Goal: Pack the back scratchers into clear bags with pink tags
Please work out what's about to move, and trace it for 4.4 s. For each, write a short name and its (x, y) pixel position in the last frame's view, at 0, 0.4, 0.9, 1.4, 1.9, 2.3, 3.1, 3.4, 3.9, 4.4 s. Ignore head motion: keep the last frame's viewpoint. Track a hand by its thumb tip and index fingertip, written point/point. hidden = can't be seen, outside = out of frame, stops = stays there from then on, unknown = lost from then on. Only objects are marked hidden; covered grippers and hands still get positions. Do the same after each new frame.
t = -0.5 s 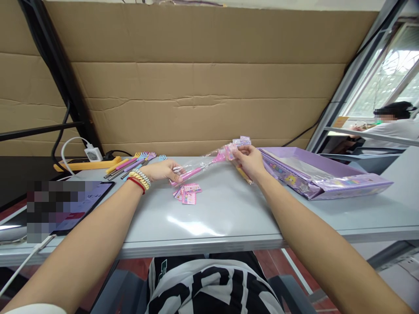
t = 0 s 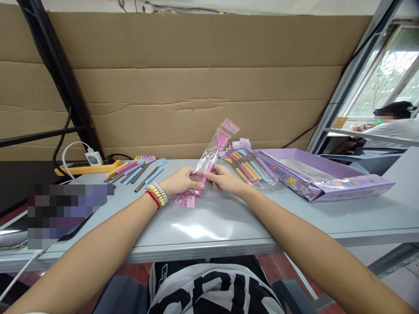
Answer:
pink back scratcher in clear bag: (213, 155) (212, 156) (198, 153) (191, 148) (247, 137) (257, 157) (258, 160) (266, 165) stops
pink paper tag: (228, 128) (222, 126) (198, 122) (182, 115) (236, 115) (246, 138) (247, 141) stops
left hand: (209, 187)/(206, 182) (211, 186)/(201, 189) (210, 173)/(199, 181) (210, 169)/(204, 181) (200, 163)/(199, 169) (202, 173)/(201, 175) (198, 176)/(198, 178) (184, 175)/(185, 177) (193, 194)/(187, 191) (199, 193)/(198, 190)
right hand: (200, 173)/(204, 174) (202, 176)/(207, 176) (205, 187)/(211, 183) (208, 183)/(206, 183) (257, 161)/(250, 159) (266, 170)/(260, 164) (264, 165)/(269, 165) (253, 159)/(254, 155) (208, 184)/(207, 179) (206, 191)/(204, 188)

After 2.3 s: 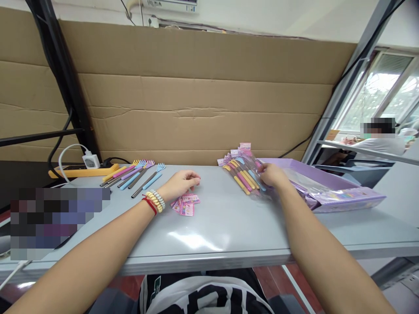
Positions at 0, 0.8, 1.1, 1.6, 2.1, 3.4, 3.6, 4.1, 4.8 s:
pink back scratcher in clear bag: (256, 167) (258, 170) (266, 176) stops
pink paper tag: (193, 199) (193, 199) (193, 199) (193, 198) (199, 198) (203, 202) stops
blue telescopic back scratcher: (147, 181) (147, 181) (147, 181) (147, 181) (147, 181) (218, 180) (221, 179) (226, 175) (222, 172)
blue handle sleeve: (153, 181) (153, 181) (153, 181) (153, 181) (153, 181) (153, 181) (153, 181) (160, 178) (181, 175)
left hand: (202, 181)/(200, 183) (197, 183)/(197, 185) (183, 182)/(184, 184) (192, 202)/(185, 198) (198, 200)/(196, 198) (199, 181)/(201, 181) (201, 180)/(201, 180) (164, 176)/(160, 178) (183, 176)/(184, 175)
right hand: (264, 179)/(257, 173) (262, 174)/(266, 174) (251, 168)/(252, 164) (207, 192)/(205, 187) (205, 199)/(203, 196) (206, 182)/(200, 182) (214, 167)/(202, 180) (218, 168)/(215, 172) (224, 167)/(214, 169)

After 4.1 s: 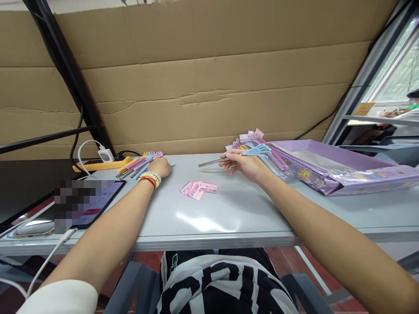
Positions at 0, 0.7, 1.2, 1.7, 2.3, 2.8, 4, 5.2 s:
blue telescopic back scratcher: (230, 158) (228, 156) (230, 158) (238, 156) (228, 152) (225, 157) (211, 148) (221, 149)
blue handle sleeve: (169, 167) (188, 163) (195, 167) (215, 170) (213, 166) (209, 165) (180, 160) (175, 157)
left hand: (172, 165)/(169, 167) (190, 164)/(191, 163) (200, 166)/(197, 175) (220, 170)/(214, 179) (220, 165)/(205, 177) (216, 165)/(203, 178) (192, 160)/(193, 162) (187, 158)/(176, 165)
right hand: (225, 154)/(222, 158) (231, 152)/(221, 155) (240, 152)/(230, 156) (244, 137)/(245, 150) (235, 121)/(243, 143) (234, 132)/(238, 150) (254, 124)/(256, 134) (277, 135)/(275, 141)

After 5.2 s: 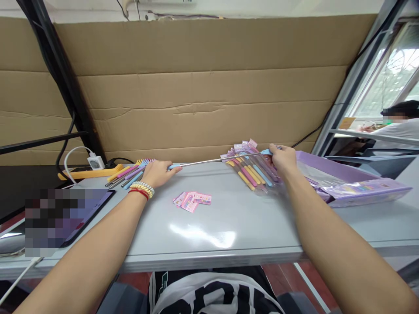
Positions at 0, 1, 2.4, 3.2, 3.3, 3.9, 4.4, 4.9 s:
blue telescopic back scratcher: (216, 160) (202, 167) (227, 145) (206, 151) (221, 145) (200, 158) (213, 146) (214, 149)
blue handle sleeve: (169, 167) (184, 171) (133, 154) (138, 157) (139, 157) (136, 155) (135, 154) (138, 159)
left hand: (181, 167)/(170, 174) (195, 172)/(190, 174) (151, 153)/(152, 154) (176, 158)/(172, 162) (160, 155)/(159, 159) (191, 163)/(187, 165) (154, 154)/(155, 157) (157, 158)/(159, 157)
right hand: (270, 146)/(268, 152) (218, 156)/(220, 167) (329, 129)/(321, 141) (252, 133)/(253, 145) (293, 130)/(294, 139) (220, 141)/(223, 155) (288, 135)/(285, 141) (289, 137)/(290, 142)

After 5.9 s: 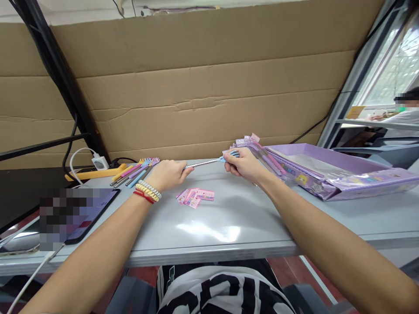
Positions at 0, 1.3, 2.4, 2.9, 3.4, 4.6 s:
blue telescopic back scratcher: (198, 164) (185, 177) (185, 181) stops
clear plastic bag: hidden hidden hidden (308, 140) (215, 141) (212, 205)
left hand: (190, 169)/(180, 173) (186, 177)/(189, 177) (188, 181)/(188, 180) (174, 172)/(174, 173) (193, 169)/(190, 179) (206, 184)/(204, 185)
right hand: (219, 155)/(228, 162) (204, 201)/(210, 191) unknown

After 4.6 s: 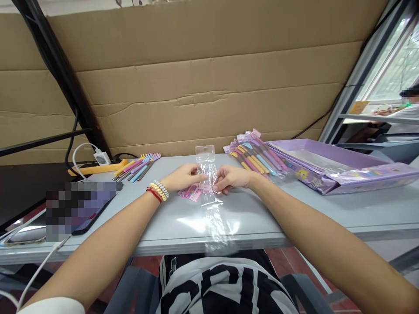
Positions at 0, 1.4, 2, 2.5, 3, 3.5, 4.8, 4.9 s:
blue telescopic back scratcher: (188, 174) (188, 174) (187, 175) (187, 175) (187, 155) (194, 161) (201, 156) (205, 154)
blue handle sleeve: hidden hidden hidden hidden (179, 161) (180, 164) (191, 160) (194, 159)
clear plastic bag: (213, 199) (219, 135) (227, 117) (242, 118) (249, 116) (263, 112) (259, 134) (262, 132)
left hand: (208, 178)/(205, 179) (211, 179)/(206, 180) (207, 174)/(208, 159) (189, 171)/(186, 168) (184, 161)/(184, 161) (188, 164)/(186, 164) (195, 159)/(195, 161) (196, 161)/(200, 159)
right hand: (213, 192)/(217, 191) (210, 168)/(217, 162) (207, 173)/(211, 169) (217, 163)/(222, 166) (224, 159)/(230, 163) (223, 150)/(231, 154) (220, 149)/(219, 154) (221, 149)/(220, 153)

